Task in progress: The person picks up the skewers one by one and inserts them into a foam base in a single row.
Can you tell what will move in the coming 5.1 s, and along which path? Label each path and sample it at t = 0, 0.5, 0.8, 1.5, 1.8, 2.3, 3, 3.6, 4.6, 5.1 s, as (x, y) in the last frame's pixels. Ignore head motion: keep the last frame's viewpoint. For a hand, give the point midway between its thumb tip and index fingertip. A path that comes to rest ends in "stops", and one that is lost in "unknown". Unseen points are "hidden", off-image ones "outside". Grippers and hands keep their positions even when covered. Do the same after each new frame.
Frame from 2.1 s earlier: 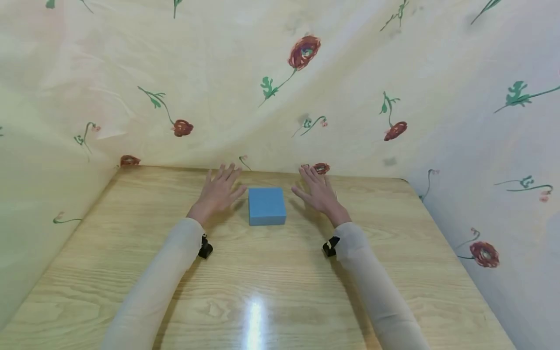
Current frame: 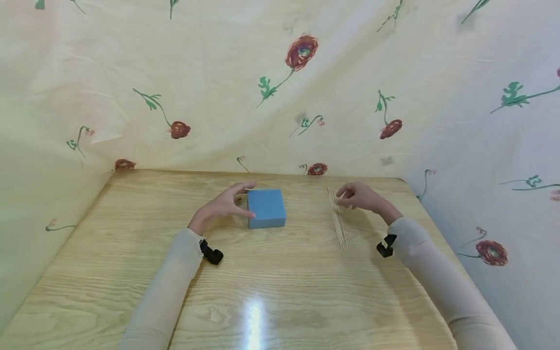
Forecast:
thin wooden skewer: (338, 217) (338, 217) (337, 218) (343, 213) (345, 209) (347, 208) (347, 207) (340, 194) (289, 174) (288, 167)
right hand: (346, 199) (348, 208) (348, 210) (351, 207) (352, 206) (354, 207) (357, 207) (348, 193) (299, 173) (295, 172)

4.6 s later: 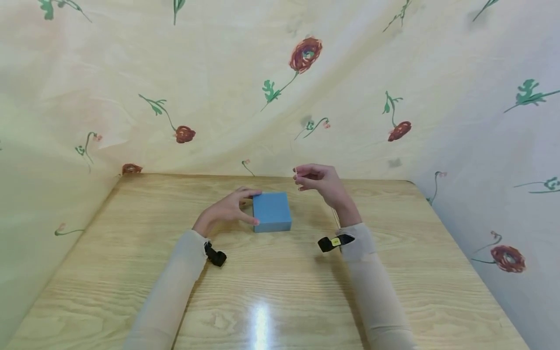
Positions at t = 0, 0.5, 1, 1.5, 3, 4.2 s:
thin wooden skewer: (295, 177) (293, 171) (284, 168) (275, 171) (268, 171) (267, 173)
right hand: (305, 176) (301, 175) (290, 176) (282, 178) (274, 176) (273, 176)

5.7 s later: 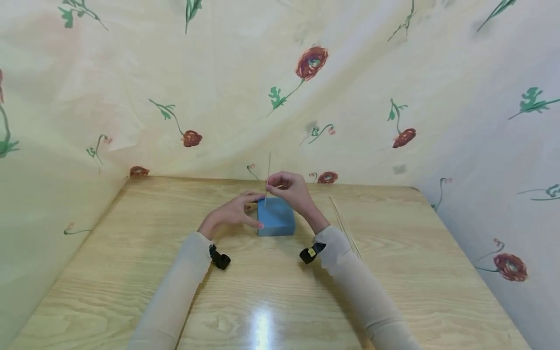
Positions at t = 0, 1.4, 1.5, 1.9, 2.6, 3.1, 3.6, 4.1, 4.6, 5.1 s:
thin wooden skewer: hidden hidden hidden (346, 227) (344, 224) (349, 223) (348, 222) (348, 213) (348, 207) (325, 193)
right hand: (275, 185) (316, 193) (325, 195) (347, 210) (349, 216) (351, 216) (353, 215) (356, 210) (357, 197) (333, 183)

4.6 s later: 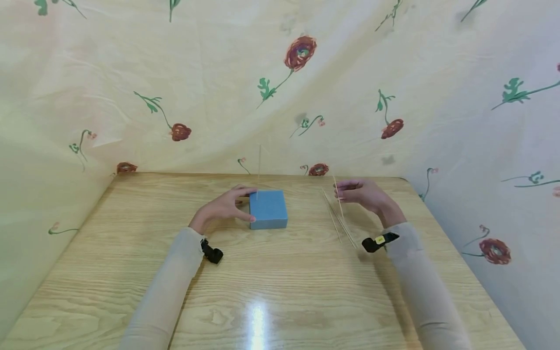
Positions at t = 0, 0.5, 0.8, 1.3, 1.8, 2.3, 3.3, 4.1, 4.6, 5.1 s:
thin wooden skewer: (339, 199) (316, 185) (297, 176) (276, 172) (268, 172) (268, 172) stops
right hand: (347, 189) (324, 175) (306, 167) (286, 163) (278, 169) (277, 169) (273, 169) stops

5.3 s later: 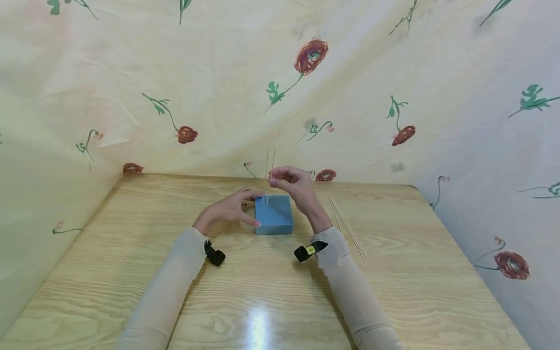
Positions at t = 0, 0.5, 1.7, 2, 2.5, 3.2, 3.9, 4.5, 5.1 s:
right hand: (279, 178) (278, 185) (349, 210) (354, 217) (356, 219) (357, 219) (359, 214) (361, 216) (363, 218)

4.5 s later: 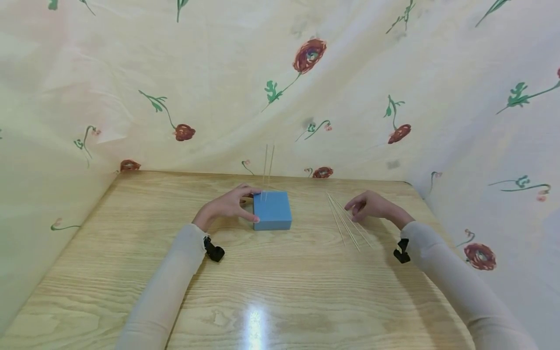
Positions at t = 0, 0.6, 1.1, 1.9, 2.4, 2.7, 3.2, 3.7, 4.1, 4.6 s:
thin wooden skewer: (350, 220) (350, 219) (352, 219) (353, 217) (353, 216) (353, 216) (354, 217) (356, 213) (349, 200) (327, 188)
right hand: (358, 215) (360, 217) (363, 219) (366, 219) (367, 221) (368, 221) (369, 221) (368, 218) (362, 205) (336, 189)

